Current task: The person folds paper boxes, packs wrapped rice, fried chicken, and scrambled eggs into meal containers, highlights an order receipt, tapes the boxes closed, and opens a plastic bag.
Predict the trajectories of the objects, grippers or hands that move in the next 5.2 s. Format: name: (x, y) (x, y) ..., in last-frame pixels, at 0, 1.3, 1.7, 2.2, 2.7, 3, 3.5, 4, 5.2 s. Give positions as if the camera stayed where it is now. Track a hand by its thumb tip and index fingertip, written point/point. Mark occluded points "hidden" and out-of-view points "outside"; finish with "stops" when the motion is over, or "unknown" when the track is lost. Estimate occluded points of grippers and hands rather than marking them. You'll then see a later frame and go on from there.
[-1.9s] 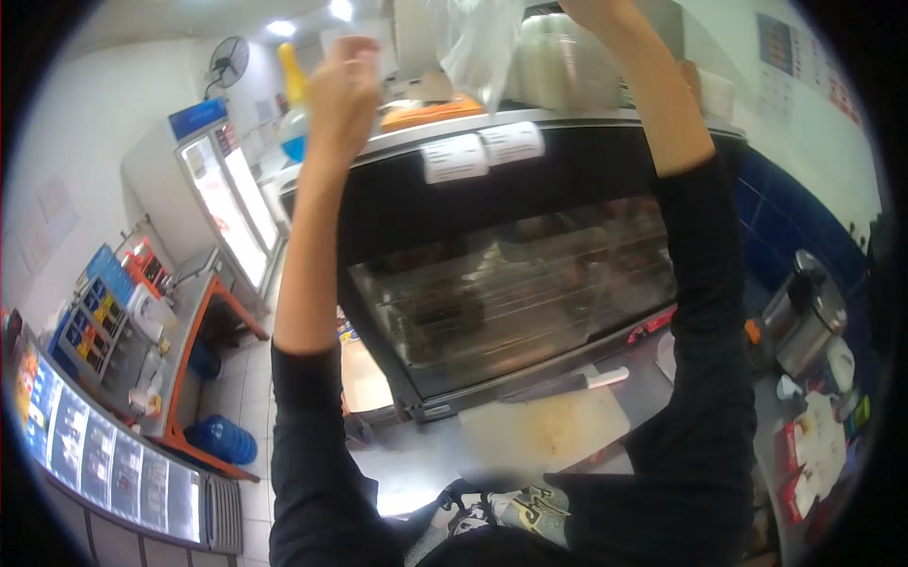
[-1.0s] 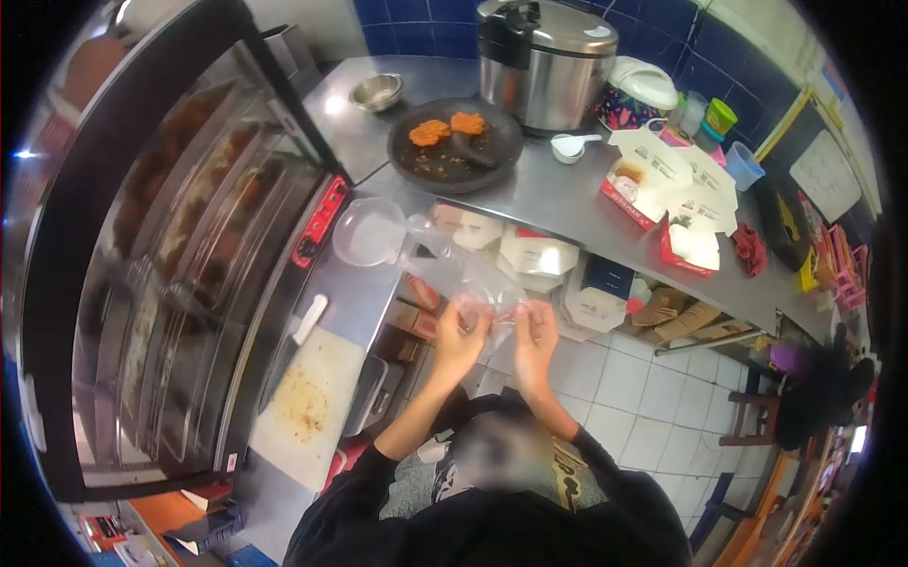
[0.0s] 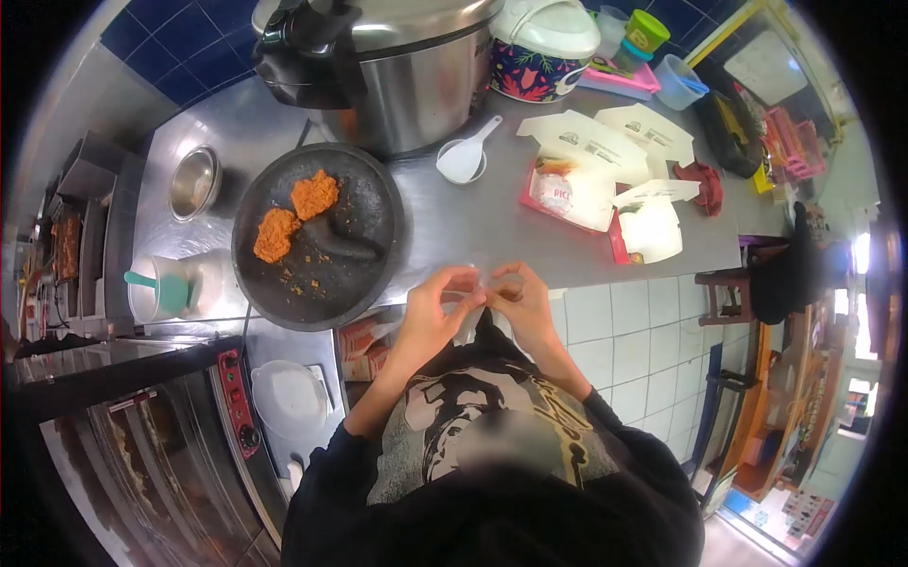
fried chicken piece: (277, 234) (277, 234) (277, 234) (277, 234) (277, 234) (277, 234) (277, 234) (277, 234) (574, 198)
left hand: (481, 296)/(473, 273) (461, 248)/(444, 219) (456, 247)/(434, 221) (460, 256)/(439, 227) (469, 264)/(452, 235) (462, 285)/(458, 257) (320, 289)/(351, 218) (271, 305)/(272, 250) (595, 170)/(585, 172)
right hand: (483, 292)/(494, 275) (472, 250)/(472, 231) (462, 248)/(461, 223) (468, 240)/(467, 224) (449, 233)/(457, 213) (446, 239)/(453, 219) (386, 331)/(385, 320) (372, 391)/(367, 386) (645, 198)/(646, 188)

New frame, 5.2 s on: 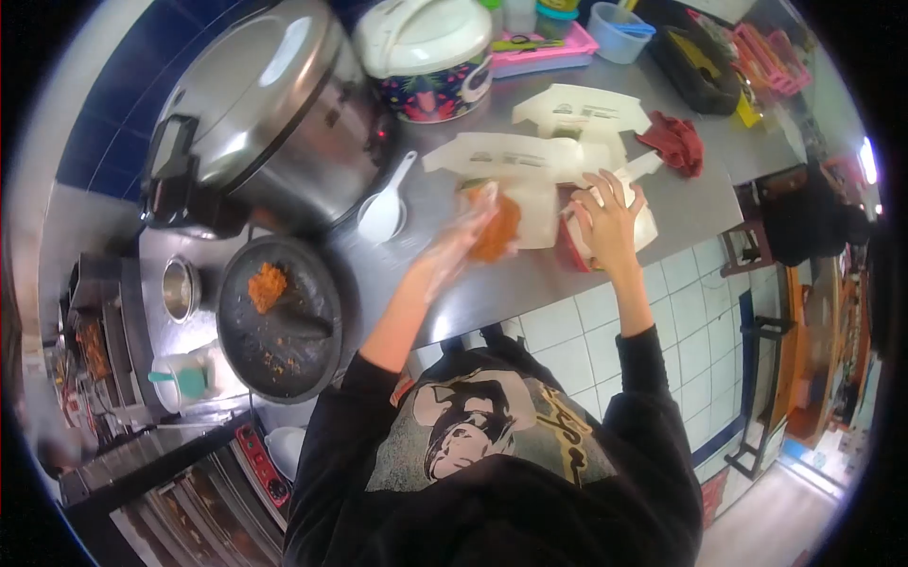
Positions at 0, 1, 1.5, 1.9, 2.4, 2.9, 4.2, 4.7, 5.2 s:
fried chicken piece: (495, 228) (535, 205) (738, 125) stops
fried chicken piece: (267, 286) (267, 286) (260, 280) (242, 281) (586, 277) (587, 260) (618, 214) (618, 214) hidden
paper meal box with wrapped rice: (508, 206) (508, 206) (508, 206) (508, 206) (508, 206) (508, 206) (511, 292) (713, 208) (730, 141)
paper meal box with plain rice: (610, 224) (609, 222) (618, 239) (582, 267) (583, 269) (582, 259) (603, 210) stops
dark translucent food cover: (695, 68) (695, 68) (695, 68) (695, 68) (695, 68) (695, 68) (695, 68) (695, 68) (727, 42)
left hand: (492, 205)/(496, 199) (525, 217)/(522, 204) (256, 284)/(234, 285) (247, 281)/(245, 273) (596, 261)/(600, 256) (606, 254)/(600, 251) (469, 346)/(460, 337) (695, 215)/(684, 204) (725, 136)/(712, 131)
right hand: (578, 205)/(577, 193) (594, 216)/(602, 195) (656, 249)/(664, 234) (614, 297)/(622, 287) (626, 291)/(629, 281) (617, 290)/(618, 278) (666, 223)/(659, 215) (735, 121)/(720, 120) (753, 63)/(742, 66)

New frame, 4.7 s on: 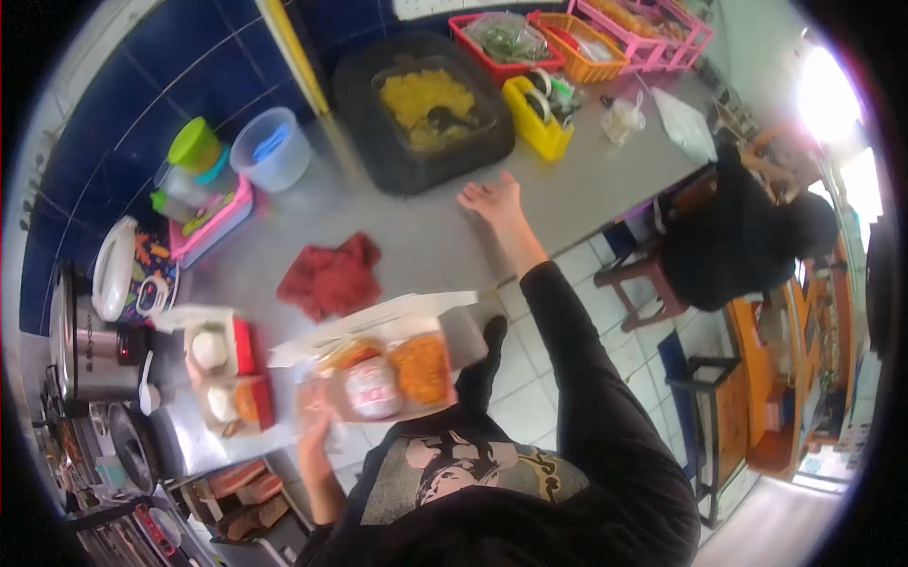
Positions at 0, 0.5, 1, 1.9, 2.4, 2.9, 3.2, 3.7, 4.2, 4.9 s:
paper meal box with wrapped rice: (389, 371) (474, 218) (481, 209) (492, 194) stops
dark translucent food cover: (423, 113) (417, 53) (403, 44) (382, 33) stops
black serving spoon: (448, 120) (448, 120) (448, 120) (461, 94) (475, 125) (464, 120) (436, 100) (471, 118) (480, 85) (489, 164)
scoop of scrambled egg: hidden hidden hidden hidden hidden hidden hidden hidden (479, 80) (491, 176)
left hand: (323, 402)/(318, 384) (438, 225)/(419, 225) unknown
right hand: (500, 170)/(479, 179) (478, 46)/(460, 68) unknown

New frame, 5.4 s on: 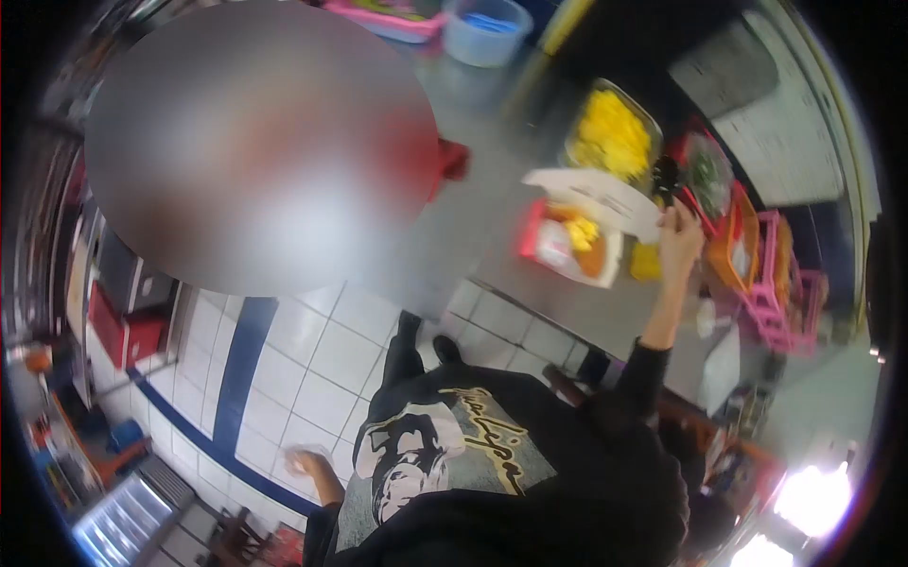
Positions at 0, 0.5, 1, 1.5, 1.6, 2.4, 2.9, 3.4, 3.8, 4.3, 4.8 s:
paper meal box with wrapped rice: (575, 241) (575, 241) (575, 241) (575, 241) (575, 241) (575, 241) (563, 180) (541, 167) stops
black serving spoon: (665, 177) hidden hidden hidden hidden hidden hidden (568, 101) stops
paper order receipt: hidden hidden hidden hidden hidden (347, 376) (577, 254) (585, 226) (574, 215) (567, 213) (563, 216)
green highlighter: (717, 220) (717, 220) (717, 220) (717, 220) (717, 220) (717, 220) (717, 220) (717, 220) (693, 171) (585, 223) (618, 232)
left hand: (302, 449)/(290, 452) (283, 472)/(283, 472) (206, 454)/(204, 451) (183, 448)/(185, 444) (177, 445)/(179, 442) (265, 316)/(266, 299) (569, 224)/(563, 222) (556, 218)/(570, 208) (556, 243)/(567, 218) (543, 225)/(548, 210) (548, 237)/(550, 216)
right hand: (665, 210)/(669, 203) (89, 179)/(76, 174) unknown

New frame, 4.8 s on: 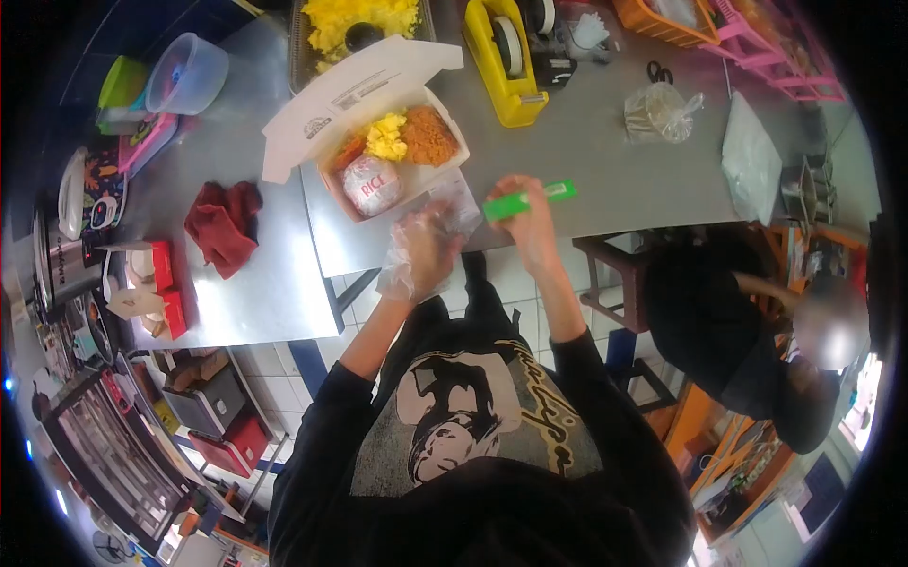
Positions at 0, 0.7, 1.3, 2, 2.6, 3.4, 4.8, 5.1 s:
green highlighter: (529, 200) (488, 211) (491, 202) (494, 205) (486, 193) (462, 208) (489, 201) (480, 202)
left hand: (458, 237)/(442, 210) (457, 232)/(450, 212) (445, 253)/(450, 242) (450, 266)/(456, 226) (441, 267)/(450, 237) (442, 276)/(442, 252) stops
right hand: (534, 180)/(504, 186) (483, 197)/(483, 204) (483, 190)/(472, 197) (479, 197)/(481, 190) (473, 193)/(485, 183) (451, 212)/(455, 197) (475, 198)/(483, 189) (470, 201)/(484, 190)

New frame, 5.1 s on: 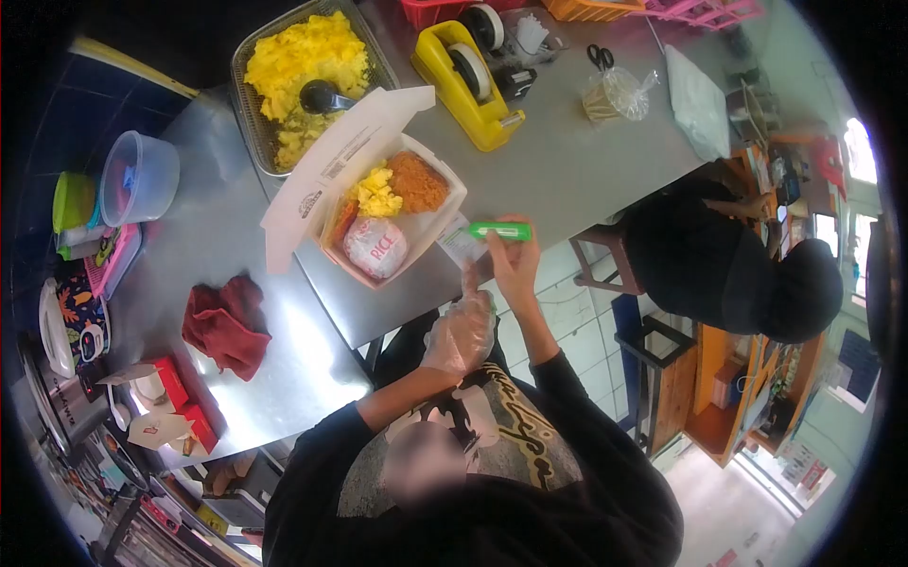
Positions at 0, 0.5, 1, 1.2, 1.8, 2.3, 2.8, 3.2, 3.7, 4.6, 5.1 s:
green highlighter: (498, 231) (477, 244) (487, 239) (476, 244) (484, 247) (494, 246) (490, 255) (503, 249) (514, 249) (530, 218) (571, 87)
left hand: (486, 312)/(478, 297) (482, 312)/(473, 291) (484, 315)/(477, 302) (485, 312)/(469, 276) (480, 321)/(476, 302) (480, 323)/(478, 315) (485, 321)/(480, 313) (485, 321)/(480, 315) (485, 318)/(473, 296) (467, 273)/(441, 240) (327, 252)/(302, 233)
right hand: (489, 234)/(499, 219) (473, 249)/(479, 234) (485, 240)/(491, 227) (473, 249)/(478, 236) (479, 251)/(483, 239) (483, 252)/(489, 239) (482, 259)/(490, 246) (494, 252)/(502, 239) (506, 251)/(512, 241) (530, 219)/(527, 210) (330, 214)/(321, 211)

